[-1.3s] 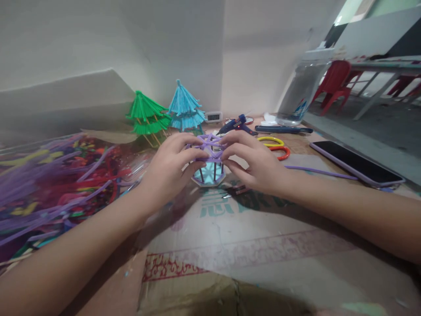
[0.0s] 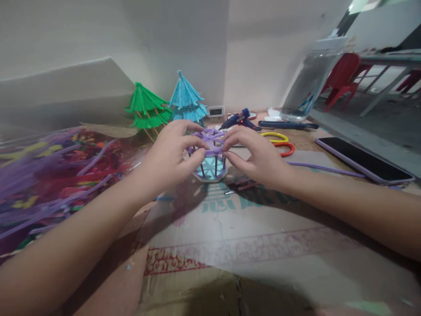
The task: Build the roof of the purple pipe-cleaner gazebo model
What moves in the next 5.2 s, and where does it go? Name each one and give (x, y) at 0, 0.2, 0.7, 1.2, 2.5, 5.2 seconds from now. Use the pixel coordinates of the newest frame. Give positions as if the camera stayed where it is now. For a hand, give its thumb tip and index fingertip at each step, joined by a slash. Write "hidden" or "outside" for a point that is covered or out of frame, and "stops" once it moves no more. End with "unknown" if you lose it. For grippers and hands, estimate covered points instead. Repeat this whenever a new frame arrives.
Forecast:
large scissors with red and yellow handles: (268, 143) (268, 143) (268, 143) (268, 143) (268, 143) (275, 126)
left hand: (203, 149)/(207, 152) (204, 150)/(207, 154) (206, 154)/(206, 156) (204, 151)/(209, 148) (211, 154)/(216, 150) (211, 164)/(207, 154)
right hand: (226, 152)/(225, 154) (226, 152)/(225, 155) (224, 153)/(223, 155) (226, 154)/(225, 156) (225, 154)/(224, 156) (260, 147)/(261, 123)

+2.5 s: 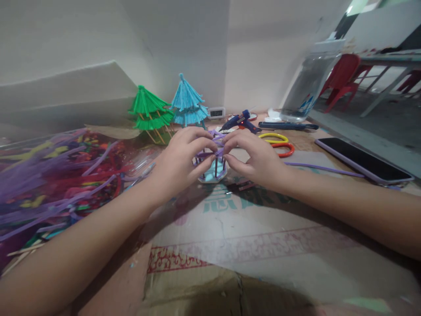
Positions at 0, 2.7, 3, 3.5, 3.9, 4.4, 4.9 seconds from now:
purple pipe-cleaner gazebo model: (213, 157) (204, 150) (209, 155) (218, 166) (220, 167) (222, 169) (205, 156)
large scissors with red and yellow handles: (267, 143) (274, 128) (253, 143) (258, 142) (258, 144) (258, 148) (278, 125)
left hand: (212, 155)/(217, 151) (213, 164)/(208, 155) (218, 169)/(211, 162) (219, 176)/(211, 163) (224, 180)/(213, 171) (224, 181)/(216, 173) (207, 169)/(201, 148)
right hand: (226, 155)/(225, 157) (260, 148)/(261, 125) (246, 157)/(245, 136) (258, 149)/(251, 131) (256, 150)/(255, 135) (257, 153)/(253, 139) (264, 136)/(267, 123)

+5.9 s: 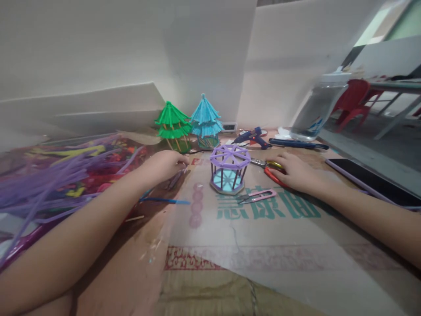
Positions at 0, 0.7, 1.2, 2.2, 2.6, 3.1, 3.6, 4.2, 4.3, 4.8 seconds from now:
large scissors with red and yellow handles: (265, 165) (264, 166) (270, 167) (294, 158) hidden hidden hidden (295, 163) (304, 162) (304, 162)
left hand: (186, 165)/(189, 166) (184, 167)/(181, 171) (220, 189)/(223, 192) (233, 205)/(226, 207) (258, 122)/(240, 124) (251, 122)/(236, 130) (195, 48)/(194, 85) (197, 54)/(200, 85) (198, 51)/(203, 83) (251, 102)/(238, 123)
right hand: (268, 168)/(265, 162) (268, 168)/(265, 162) (267, 168)/(264, 163) (279, 167)/(267, 154) (315, 137)/(302, 112) (326, 141)/(302, 124) (318, 136)/(305, 109) (280, 166)/(272, 156) (282, 159)/(276, 155) (238, 150)/(222, 167)

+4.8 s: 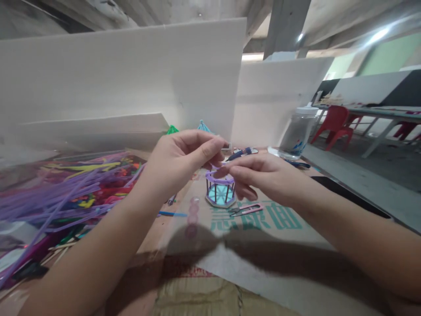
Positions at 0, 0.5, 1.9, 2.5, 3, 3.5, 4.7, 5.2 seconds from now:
small pink thread snips: (246, 210) (246, 210) (246, 210) (246, 210) (246, 210) (246, 210) (245, 210) (259, 185)
left hand: (227, 140)/(222, 150) (246, 160)/(246, 165) (241, 156)/(240, 160) (247, 163)/(232, 171) (240, 172)/(245, 170) unknown
right hand: (221, 169)/(212, 181) (243, 169)/(228, 156) (246, 167)/(228, 157) (247, 164)/(233, 150) (240, 161)/(237, 165) outside (247, 211)/(242, 202) (259, 187)/(249, 177)

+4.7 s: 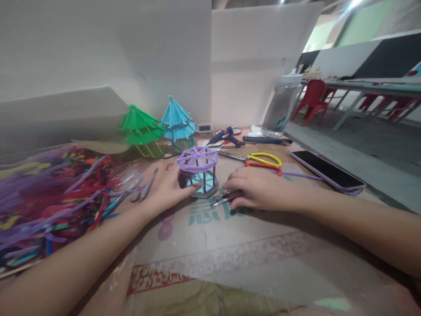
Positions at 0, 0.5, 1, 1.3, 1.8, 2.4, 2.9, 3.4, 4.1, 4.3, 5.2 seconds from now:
small pink thread snips: (227, 197) (239, 169) (235, 167) (234, 166) (233, 166) (234, 166) (233, 167) (234, 168) (234, 168) (233, 168) (244, 188)
right hand: (229, 199)/(224, 189) (239, 172)/(229, 161) (235, 172)/(230, 164) (234, 172)/(230, 163) (233, 173)/(232, 163) (236, 172)/(233, 161) (235, 174)/(233, 162) (234, 174)/(232, 163) (235, 175)/(234, 161) (237, 173)/(234, 161) (243, 179)/(225, 178)

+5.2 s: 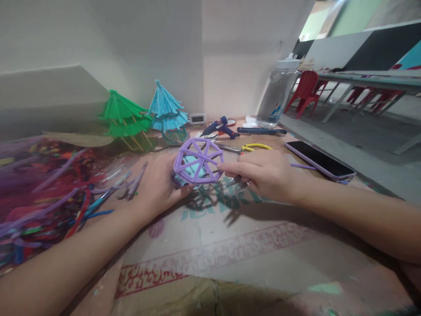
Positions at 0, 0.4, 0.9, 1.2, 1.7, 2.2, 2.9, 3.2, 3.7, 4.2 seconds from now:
small pink thread snips: (239, 180) (244, 189) (242, 164) (243, 168) (240, 184) (242, 178) (268, 197) (238, 159) (233, 158) (229, 165)
left hand: (192, 180)/(188, 156) (193, 181)/(188, 157) (193, 179)/(187, 154) (194, 179)/(187, 153) (195, 182)/(189, 156) (194, 181)/(188, 154) (192, 174)/(191, 156) (186, 171)/(193, 157) (188, 174)/(193, 160) (188, 175)/(192, 160)
right hand: (238, 171)/(220, 169) (238, 172)/(225, 175) (223, 168)/(228, 172) (225, 171)/(228, 169) (236, 174)/(225, 174) (240, 168)/(227, 172) (242, 220)/(249, 224) (232, 169)/(221, 168) (231, 168)/(219, 158) (230, 170)/(223, 168)

